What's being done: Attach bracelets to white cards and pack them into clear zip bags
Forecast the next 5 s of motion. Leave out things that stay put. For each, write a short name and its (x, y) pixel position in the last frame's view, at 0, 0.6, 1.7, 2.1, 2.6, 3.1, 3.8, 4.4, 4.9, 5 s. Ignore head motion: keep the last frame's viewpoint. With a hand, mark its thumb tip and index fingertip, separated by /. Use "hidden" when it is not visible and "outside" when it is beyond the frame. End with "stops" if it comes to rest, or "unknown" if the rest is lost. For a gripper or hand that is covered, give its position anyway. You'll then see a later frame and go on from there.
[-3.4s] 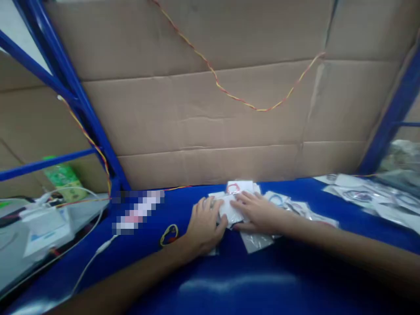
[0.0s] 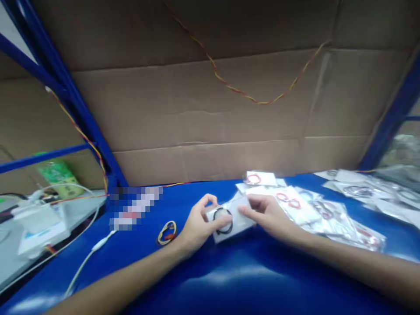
clear zip bag: (231, 218) (234, 203) (236, 196) (237, 196) (238, 196) (237, 198) (236, 200) (236, 203) (248, 184) (243, 186)
white card: (233, 218) (236, 203) (238, 196) (239, 196) (240, 196) (238, 198) (237, 199) (236, 202) (203, 188) (200, 188)
black bracelet with white charm: (222, 220) (227, 202) (230, 197) (231, 197) (233, 198) (232, 201) (232, 203) (229, 207) (196, 190) (192, 191)
left hand: (232, 216)/(217, 207) (222, 203)/(211, 203) (221, 201)/(216, 202) (209, 197)/(218, 200) (215, 201)/(219, 201) (222, 210)/(221, 212) (216, 199)/(218, 208) (224, 210)/(215, 217) (194, 189)/(190, 187) (190, 191)/(190, 185)
right hand: (237, 209)/(235, 214) (241, 197)/(240, 195) (245, 193)/(243, 190) (246, 192)/(244, 192) (248, 190)/(243, 186) (248, 192)/(243, 191) (249, 192)/(245, 191) (245, 197)/(242, 196) (260, 173)/(258, 173) (258, 175)/(256, 174)

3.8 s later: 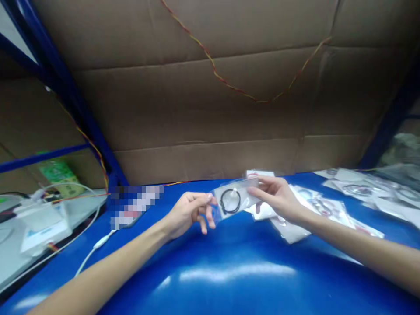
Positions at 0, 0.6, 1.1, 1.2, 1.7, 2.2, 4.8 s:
clear zip bag: (234, 198) (234, 201) (246, 182) (242, 184) (240, 188) (241, 188) (233, 227)
white card: (236, 197) (237, 199) (202, 186) (200, 187) (198, 195) (194, 192) (194, 192)
black bracelet with white charm: (230, 201) (228, 205) (195, 188) (191, 189) (188, 191) (188, 195) hidden
left hand: (215, 197)/(217, 206) (223, 208)/(214, 215) (194, 188)/(189, 186) (190, 189)/(189, 183) (184, 185)/(186, 176) (188, 184)/(191, 184) (220, 225)/(232, 227)
right hand: (247, 190)/(243, 189) (244, 195)/(241, 195) (258, 172)/(256, 171) (257, 173)/(255, 173) (255, 175)/(252, 176) (255, 175)/(252, 176) unknown

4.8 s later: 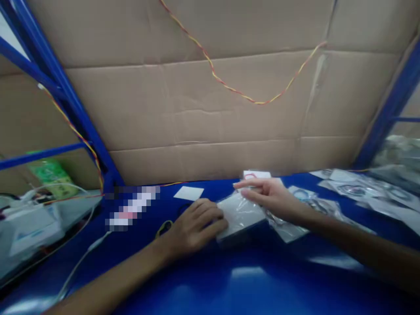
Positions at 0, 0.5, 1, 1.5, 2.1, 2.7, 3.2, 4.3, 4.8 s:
clear zip bag: (240, 213) (223, 195) (225, 195) (226, 195) (229, 193) (228, 195) (247, 173) (258, 210) (237, 240)
white card: (240, 213) (224, 195) (227, 195) (228, 195) (231, 192) (228, 195) (208, 183) (197, 189) (197, 189)
left hand: (218, 226)/(229, 228) (209, 196)/(195, 203) (211, 195)/(202, 197) (210, 193)/(205, 200) (206, 202)/(210, 199) (212, 199)/(205, 207) (197, 183)/(195, 186) (194, 191)/(192, 181) (200, 190)/(200, 185)

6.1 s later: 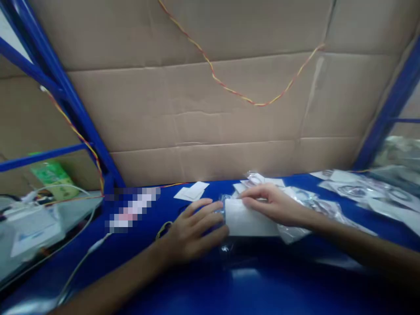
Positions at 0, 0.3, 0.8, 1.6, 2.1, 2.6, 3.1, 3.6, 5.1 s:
clear zip bag: (249, 217) (244, 211) (230, 202) (246, 234) (256, 264) stops
white card: (251, 217) (246, 212) (233, 204) (186, 178) (194, 193) stops
red bracelet: hidden hidden hidden (173, 183) (184, 196) (191, 207) hidden hidden hidden
clear zip bag: hidden hidden hidden hidden hidden (254, 183) (247, 181) (239, 179) (228, 192)
white card: hidden hidden hidden hidden hidden hidden hidden (243, 178) (230, 192)
left hand: (221, 232)/(227, 232) (218, 213)/(223, 209) (217, 203)/(214, 209) (186, 181)/(184, 182) (193, 194)/(190, 198) (189, 210)/(194, 211) (204, 202)/(201, 204) (208, 205)/(213, 196) (211, 202)/(213, 192)
right hand: (244, 202)/(234, 206) (243, 198)/(234, 199) (242, 211)/(235, 203) (251, 221)/(234, 224) (247, 221)/(235, 208) (256, 190)/(251, 189) unknown

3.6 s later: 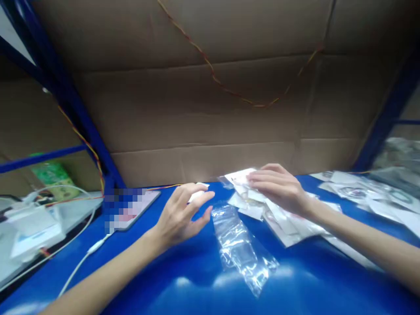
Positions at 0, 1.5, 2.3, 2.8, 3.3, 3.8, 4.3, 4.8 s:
clear zip bag: (239, 180) (228, 193) (231, 230) (231, 230) (235, 234) stops
white card: (243, 179) (229, 194) (191, 181) (193, 194) stops
pale pink bracelet: hidden (218, 192) (190, 175) hidden hidden hidden hidden hidden
clear zip bag: hidden hidden hidden hidden hidden (256, 186) (246, 179) (239, 220)
white card: hidden hidden hidden hidden hidden (256, 186) (246, 178) (240, 220)
left hand: (208, 207)/(213, 198) (211, 203)/(213, 194) (190, 188)/(197, 183) (192, 201)/(193, 205) (193, 202)/(191, 203) (191, 207)/(195, 209) (204, 202)/(207, 199) (214, 223)/(227, 221)
right hand: (258, 189)/(249, 189) (247, 193)/(243, 184) (243, 244)/(248, 246) (252, 295)/(245, 252) (252, 196)/(247, 193) (252, 193)/(247, 189) (256, 175)/(251, 168) (240, 219)/(229, 201)

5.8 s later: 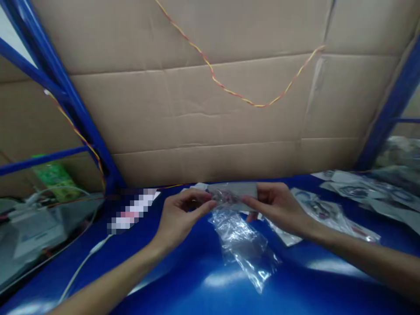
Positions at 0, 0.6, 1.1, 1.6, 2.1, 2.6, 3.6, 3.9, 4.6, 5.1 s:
clear zip bag: (231, 196) (231, 196) (235, 188) (237, 188) (238, 224) (243, 244) stops
white card: (233, 195) (232, 196) (219, 189) (193, 190) (191, 194) (190, 189) (195, 192) stops
pink bracelet with charm: (222, 198) (221, 197) (210, 192) (187, 188) (205, 208) stops
bagged white card: hidden hidden hidden hidden hidden hidden hidden (263, 194) (262, 186) (260, 172)
left hand: (215, 203)/(210, 202) (216, 204)/(214, 200) (202, 188)/(201, 184) (189, 183)/(183, 177) (186, 183)/(184, 181) (186, 186)/(184, 180) (199, 195)/(199, 185) (224, 232)/(228, 228) (229, 248)/(239, 234) (222, 240)/(240, 231)
right hand: (240, 201)/(242, 205) (241, 201)/(240, 203) (244, 192)/(239, 189) (249, 188)/(244, 186) (252, 213)/(246, 217) (262, 217)/(247, 216) (252, 206)/(248, 200) (262, 201)/(255, 190) (264, 186)/(259, 187) (279, 171)/(274, 170)

